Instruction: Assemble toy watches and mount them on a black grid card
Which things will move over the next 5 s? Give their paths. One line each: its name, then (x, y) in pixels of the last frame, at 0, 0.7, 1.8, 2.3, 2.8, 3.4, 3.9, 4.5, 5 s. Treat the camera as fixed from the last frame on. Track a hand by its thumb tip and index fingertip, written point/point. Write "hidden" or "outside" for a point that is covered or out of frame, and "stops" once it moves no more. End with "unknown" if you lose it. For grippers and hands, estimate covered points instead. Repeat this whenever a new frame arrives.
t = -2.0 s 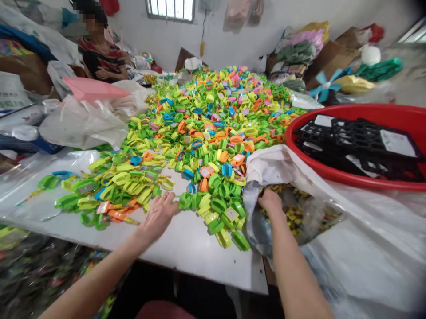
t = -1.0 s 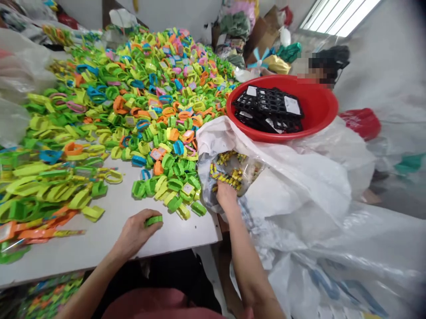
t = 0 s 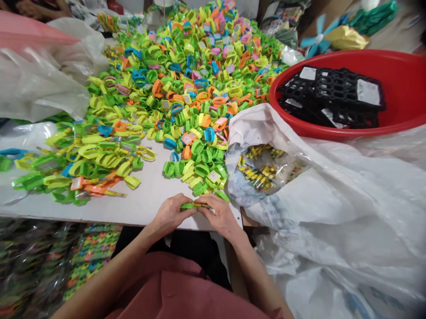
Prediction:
green toy watch: (168, 169) (168, 169) (177, 202) (180, 203) (176, 201) hidden hidden hidden hidden
green toy watch: hidden hidden (160, 166) (160, 166) (160, 166) (159, 165) (161, 197) (170, 202) (178, 212)
yellow patterned stick: hidden hidden hidden hidden hidden (226, 166) (175, 200) (184, 198) (185, 211)
left hand: (193, 208)/(194, 207) (147, 163)/(141, 157) (179, 200)/(177, 199) (184, 204)/(184, 204) (172, 197)/(171, 197) (160, 169)/(162, 165) (155, 192)/(165, 192) (175, 203)/(176, 200) (181, 210)/(180, 211)
right hand: (200, 206)/(194, 204) (228, 182)/(226, 173) (187, 202)/(185, 199) (190, 202)/(188, 200) (200, 200)/(197, 195) (227, 168)/(226, 167) (176, 200)/(170, 199) (183, 200)/(181, 197) (187, 209)/(183, 212)

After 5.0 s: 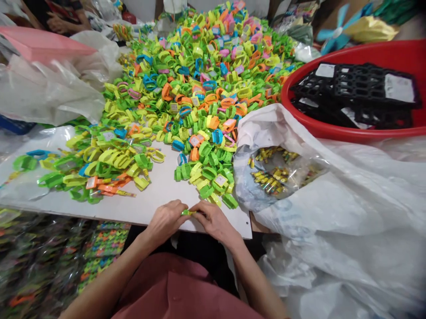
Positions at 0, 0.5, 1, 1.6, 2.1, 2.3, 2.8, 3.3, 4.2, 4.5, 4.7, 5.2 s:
green toy watch: (178, 174) (178, 174) (173, 182) (186, 196) (195, 208) (181, 207) (144, 205) stops
green toy watch: (186, 171) (186, 171) (186, 171) (186, 171) (186, 171) (186, 171) (183, 181) (185, 191) (196, 201) (197, 203) (197, 201) (200, 214)
yellow patterned stick: hidden hidden (248, 169) (199, 193) (205, 208) (195, 205) (168, 198) (137, 190) stops
yellow patterned stick: hidden hidden hidden hidden hidden hidden hidden (217, 179) (210, 200) (207, 200) (206, 200) (209, 213)
left hand: (189, 211)/(187, 212) (165, 162)/(165, 152) (176, 184)/(177, 177) (192, 196)/(193, 194) (194, 206)/(197, 204) unknown
right hand: (195, 211)/(190, 213) (254, 173)/(251, 167) (243, 169)/(243, 167) (200, 193)/(197, 191) (202, 207)/(198, 207) (238, 183)/(235, 176) (265, 174)/(260, 175) (225, 182)/(221, 178) (207, 201)/(206, 199) (206, 201)/(206, 200) (207, 200)/(205, 199) (208, 214)/(204, 214)

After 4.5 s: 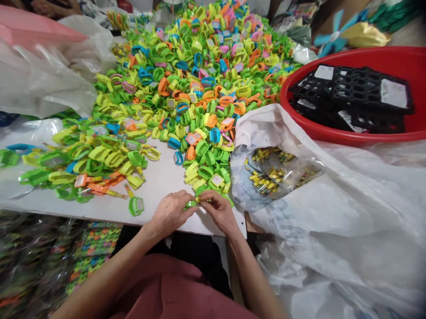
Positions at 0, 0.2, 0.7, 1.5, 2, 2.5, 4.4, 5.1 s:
green toy watch: (191, 204) (191, 202) (193, 216) (165, 192) (147, 178) stops
yellow toy watch: hidden hidden (191, 169) (190, 166) (180, 195) (186, 202) hidden hidden
yellow toy watch: hidden hidden hidden hidden (190, 178) (190, 178) (179, 201) (182, 209)
yellow patterned stick: (201, 201) (200, 201) (202, 214) (170, 202) (147, 193) stops
yellow patterned stick: hidden hidden hidden (215, 174) (192, 192) (197, 200) hidden hidden
left hand: (193, 206)/(192, 203) (194, 205)/(191, 202) (194, 214)/(192, 216) (190, 171)/(187, 172) (182, 197)/(183, 194) (190, 205)/(192, 204) (181, 202)/(180, 200) (188, 211)/(188, 208)
right hand: (200, 202)/(200, 201) (201, 201)/(200, 200) (202, 215)/(198, 215) (215, 176)/(210, 171) (187, 191)/(186, 191) (195, 199)/(193, 198) unknown

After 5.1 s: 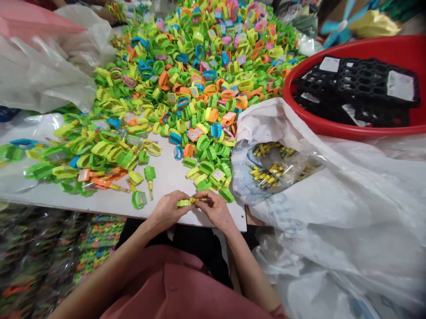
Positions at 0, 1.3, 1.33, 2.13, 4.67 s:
blue toy watch: (178, 152) (178, 167) (180, 172) (182, 182) hidden
left hand: (189, 204)/(189, 201) (176, 165)/(180, 166) (176, 168)/(180, 170) (188, 182)/(188, 181) unknown

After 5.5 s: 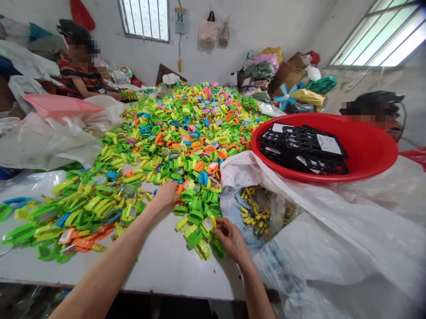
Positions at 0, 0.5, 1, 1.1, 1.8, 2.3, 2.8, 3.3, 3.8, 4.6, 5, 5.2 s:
orange toy watch: hidden (169, 218) (176, 249) (174, 249) (179, 256) (176, 258) (55, 195) stops
orange toy watch: hidden (175, 205) (175, 205) (175, 205) (175, 205) (175, 205) (174, 202) (169, 248) (178, 246) (180, 262) stops
yellow patterned stick: (214, 222) (205, 231) (187, 251) (187, 249) (194, 256) (190, 259) hidden hidden hidden hidden hidden hidden
yellow patterned stick: hidden hidden hidden hidden hidden hidden hidden (205, 243) (193, 243) (189, 263) stops
right hand: (214, 228)/(213, 224) (206, 238)/(203, 226) (191, 252)/(184, 249) (191, 251)/(185, 248) (194, 256)/(189, 257) (199, 260)/(194, 255) (235, 208)/(232, 204) (206, 242)/(204, 238) (199, 244)/(198, 241) (193, 265)/(188, 267) (195, 264)/(189, 264) (195, 268)/(188, 271)

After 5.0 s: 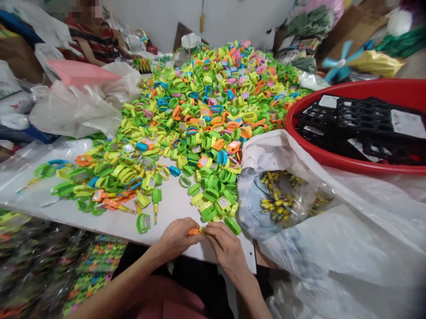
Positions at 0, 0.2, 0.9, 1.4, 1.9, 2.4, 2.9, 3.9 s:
orange toy watch: (194, 231) (194, 234) (168, 187) (112, 151) stops
orange toy watch: hidden hidden (209, 160) (206, 154) (187, 215) (190, 223) (192, 232) (189, 244)
yellow patterned stick: (202, 231) (203, 233) (179, 185) hidden hidden hidden hidden hidden
yellow patterned stick: hidden hidden hidden hidden (270, 194) (204, 223) (203, 232) (202, 248)
left hand: (200, 232)/(197, 233) (200, 237)/(196, 237) (173, 187)/(172, 186) (206, 156)/(206, 155) (181, 229)/(185, 226) (194, 224)/(193, 225) (193, 232)/(196, 232) (196, 250)/(191, 252)
right hand: (210, 235)/(203, 233) (210, 238)/(203, 239) (232, 204)/(230, 193) (272, 193)/(272, 191) (277, 191)/(279, 190) (206, 227)/(199, 222) (201, 232)/(196, 231) (201, 249)/(196, 255)

